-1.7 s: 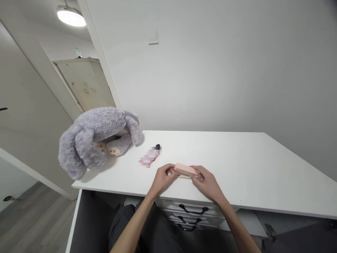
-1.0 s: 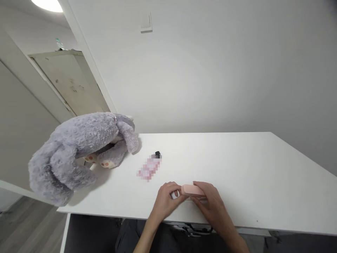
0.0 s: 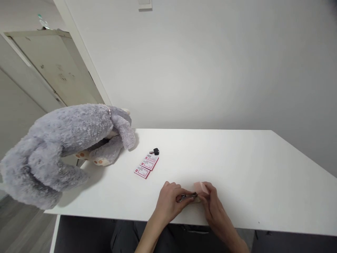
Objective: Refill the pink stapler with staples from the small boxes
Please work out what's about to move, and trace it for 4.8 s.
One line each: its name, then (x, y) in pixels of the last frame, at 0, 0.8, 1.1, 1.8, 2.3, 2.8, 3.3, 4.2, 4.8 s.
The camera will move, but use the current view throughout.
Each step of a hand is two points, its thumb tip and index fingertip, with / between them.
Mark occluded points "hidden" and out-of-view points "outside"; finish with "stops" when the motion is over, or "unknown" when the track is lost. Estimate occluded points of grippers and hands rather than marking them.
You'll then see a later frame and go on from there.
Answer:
pink stapler: (196, 193) (206, 190) stops
small red and white staple box: (142, 171) (142, 171) (142, 171) (142, 171) (143, 172) (182, 206) (171, 201) (170, 185) (171, 186)
left hand: (195, 198)/(193, 196) (186, 197)/(187, 187) (186, 195)/(185, 186) (183, 193)/(176, 178) (147, 178)/(135, 166) (180, 224)/(172, 198) (169, 209)/(162, 192) (158, 188)/(157, 182) (159, 190)/(162, 181)
right hand: (202, 195)/(200, 186) (228, 187)/(234, 177) (239, 189)/(241, 181) (236, 189)/(237, 185) (244, 192)/(243, 187) (188, 223)/(182, 209) (178, 206)/(178, 202) (175, 186)/(176, 185) (178, 192)/(175, 191)

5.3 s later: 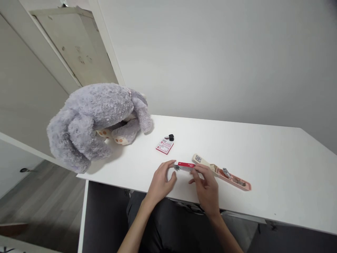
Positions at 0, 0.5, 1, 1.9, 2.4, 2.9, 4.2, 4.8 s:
small red and white staple box: (186, 167) (184, 167) (188, 166) (182, 172) (159, 160) (161, 157) stops
strip of metal staples: (176, 168) hidden hidden hidden (176, 174) hidden hidden (228, 171)
left hand: (174, 173)/(176, 161) (175, 168)/(177, 163) (176, 169)/(176, 160) (177, 173)/(175, 174) (152, 154)/(153, 157) (151, 152)/(151, 151) (197, 158)/(195, 155) (197, 158)/(195, 155)
right hand: (195, 171)/(191, 170) (194, 172)/(190, 170) (197, 169)/(194, 166) (190, 172)/(189, 166) (176, 179)/(175, 168) (180, 176)/(179, 177) (246, 169)/(232, 169) (231, 172)/(226, 170)

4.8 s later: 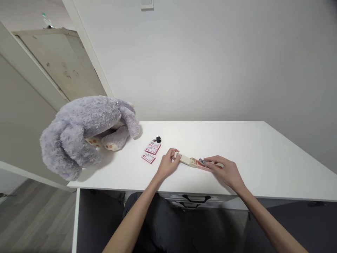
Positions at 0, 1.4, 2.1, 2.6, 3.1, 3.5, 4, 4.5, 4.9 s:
small red and white staple box: (148, 157) (148, 157) (148, 157) (148, 157) (148, 157) (154, 159) (162, 160) (170, 162) (172, 162)
small red and white staple box: (152, 150) (152, 150) (152, 150) (152, 150) (152, 150) (153, 149) (154, 149) (173, 160) (183, 163)
small red and white staple box: (154, 145) (154, 145) (154, 145) (154, 145) (154, 145) (156, 145) (157, 145) (178, 158) (191, 162)
left hand: (180, 155)/(179, 153) (181, 155)/(180, 153) (186, 162)/(185, 156) (190, 169)/(186, 161) (190, 169)/(187, 163) (164, 159)/(162, 149) (161, 150)/(151, 140) (177, 166)/(175, 151) (191, 172)/(190, 153)
right hand: (206, 162)/(204, 162) (204, 165)/(203, 157) (215, 162)/(216, 157) (196, 160)/(195, 156) (191, 166)/(187, 155) (201, 170)/(205, 152) (198, 171)/(204, 151) stops

